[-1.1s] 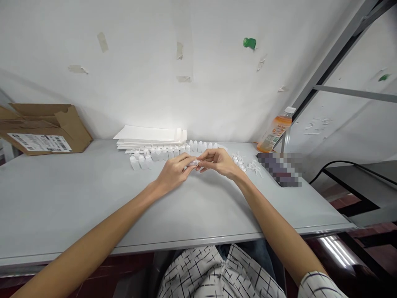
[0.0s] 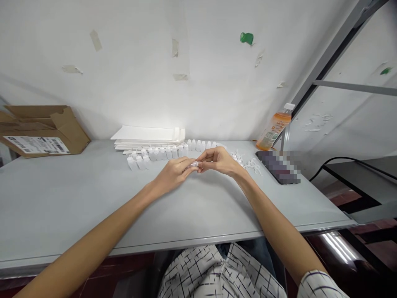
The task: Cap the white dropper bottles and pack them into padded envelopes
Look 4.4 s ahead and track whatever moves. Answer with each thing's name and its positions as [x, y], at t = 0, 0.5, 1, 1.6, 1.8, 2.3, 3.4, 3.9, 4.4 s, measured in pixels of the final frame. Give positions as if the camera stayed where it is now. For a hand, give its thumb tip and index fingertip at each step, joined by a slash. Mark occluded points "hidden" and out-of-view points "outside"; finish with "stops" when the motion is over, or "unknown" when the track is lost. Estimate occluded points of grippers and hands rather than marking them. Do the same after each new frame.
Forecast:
left hand: [196, 166]/[198, 168] [199, 164]/[195, 174] [195, 156]/[194, 164] [194, 164]/[200, 162] [194, 163]/[198, 164] [196, 162]/[200, 161] [194, 165]/[199, 165] [193, 162]/[193, 160] [193, 155]/[190, 164]
right hand: [196, 166]/[196, 164] [196, 165]/[195, 165] [192, 165]/[194, 166] [199, 162]/[197, 164] [196, 163]/[195, 166] [197, 164]/[197, 168] [196, 163]/[194, 166] [230, 141]/[230, 146] [238, 153]/[236, 154]

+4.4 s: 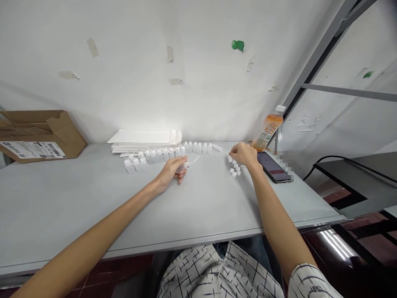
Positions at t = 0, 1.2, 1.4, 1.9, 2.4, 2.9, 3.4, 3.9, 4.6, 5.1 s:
thin white plastic cap tether: [193, 161] hidden hidden hidden [203, 163] hidden hidden hidden hidden hidden
small white bottle cap: hidden [192, 159] [190, 161] [191, 167] [191, 165] [190, 167] [191, 168] [192, 168] [189, 163] [189, 163]
left hand: [189, 157]/[187, 166] [196, 165]/[191, 170] [195, 167]/[190, 172] [197, 169]/[195, 172] [195, 169]/[191, 173] [196, 171]/[194, 173] [195, 172]/[193, 173] [195, 174]/[192, 175] [191, 169]/[189, 172] [192, 167]/[185, 172]
right hand: [233, 154]/[231, 155] [194, 154]/[196, 158] [192, 159]/[194, 161] [191, 162]/[195, 170] [192, 166]/[192, 164] [191, 162]/[200, 171] [189, 163]/[199, 173] [189, 160]/[198, 172] [188, 161]/[196, 171] [190, 155]/[197, 168]

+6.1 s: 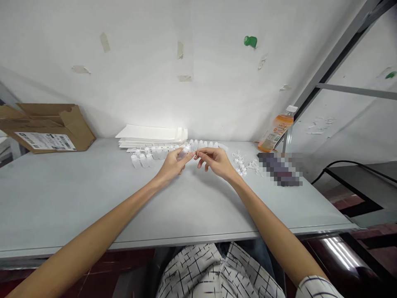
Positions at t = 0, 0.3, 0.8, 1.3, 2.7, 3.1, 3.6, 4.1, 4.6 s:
small white dropper bottle: [182, 154] [185, 157] [187, 159] [187, 158] [187, 161] [188, 163] [188, 158] [168, 167] [159, 162]
thin white plastic cap tether: [195, 154] [199, 154] [200, 157] [199, 158] [199, 161] [198, 165] [199, 159] hidden hidden
small white bottle cap: [187, 149] [192, 154] [193, 155] [192, 156] [193, 159] [193, 162] [194, 156] hidden hidden
left hand: [196, 152]/[187, 159] [196, 154]/[190, 163] [196, 157]/[192, 165] [196, 158]/[192, 166] [197, 159]/[187, 168] [196, 163]/[189, 168] [197, 157]/[195, 163] [135, 115]/[150, 129] [120, 113]/[137, 127]
right hand: [197, 153]/[193, 157] [200, 151]/[196, 155] [198, 153]/[197, 158] [199, 156]/[197, 161] [201, 158]/[198, 163] [200, 162]/[198, 170] [198, 156]/[196, 157] [178, 157]/[174, 160] [163, 153]/[159, 157]

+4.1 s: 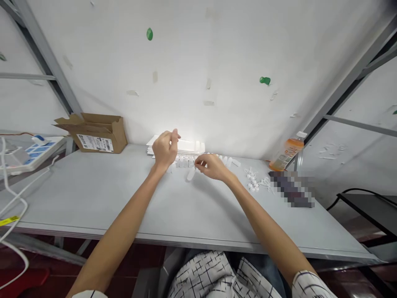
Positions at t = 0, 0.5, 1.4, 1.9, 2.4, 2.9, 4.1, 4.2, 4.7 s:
small white dropper bottle: [191, 174] [181, 169] stops
small white dropper bottle: [229, 163] [229, 163] [229, 163] [230, 162] [215, 174] stops
thin white plastic cap tether: hidden hidden hidden hidden hidden hidden [248, 167] [246, 167] [237, 161]
left hand: [176, 130]/[181, 141] [163, 127]/[170, 138] [207, 156]/[205, 167] [218, 179]/[212, 186] [220, 176]/[218, 174] [216, 179]/[216, 175] [217, 180]/[217, 176] [217, 180]/[217, 177] [218, 175]/[219, 174]
right hand: [200, 166]/[196, 169] [186, 162]/[182, 164] [230, 153]/[226, 150] [234, 161]/[232, 159] [219, 170]/[218, 171] [261, 168]/[257, 167] [252, 168]/[248, 167] [251, 167]/[248, 169] [240, 161]/[237, 163]

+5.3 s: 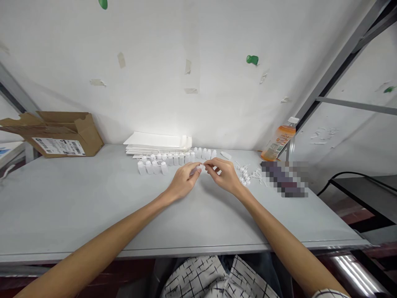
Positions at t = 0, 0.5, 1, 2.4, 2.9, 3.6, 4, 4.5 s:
thin white plastic cap tether: [205, 166] [204, 169] [204, 172] [209, 168] stops
left hand: [201, 168]/[204, 165] [201, 173]/[207, 168] [198, 180]/[205, 167] [197, 171]/[210, 167] [202, 167]/[205, 165] [201, 170]/[206, 168] stops
right hand: [208, 166]/[203, 169] [203, 169]/[200, 169] [201, 174]/[199, 171] [207, 168]/[208, 169] stops

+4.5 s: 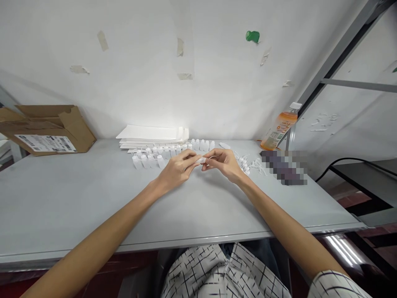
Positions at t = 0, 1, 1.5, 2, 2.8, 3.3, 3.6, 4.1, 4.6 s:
thin white plastic cap tether: [209, 159] [208, 158] [208, 164] [213, 166] [215, 162] [213, 161] [213, 165] [213, 165] [216, 160]
small white bottle cap: hidden hidden hidden hidden [241, 159] [227, 147] [206, 161] stops
left hand: [197, 162]/[205, 160] [199, 161]/[203, 157] [196, 163]/[204, 162] [199, 165]/[203, 163] [203, 165]/[203, 164] [206, 170]/[201, 167] [207, 171]/[203, 168] [205, 164]/[204, 166] [202, 162]/[202, 166]
right hand: [203, 160]/[204, 161] [203, 159]/[201, 159] [203, 160]/[205, 162] [238, 145]/[235, 145] [243, 156]/[243, 157] [230, 141]/[229, 146] [207, 155]/[209, 160] [208, 155]/[209, 160] [207, 161]/[206, 161]

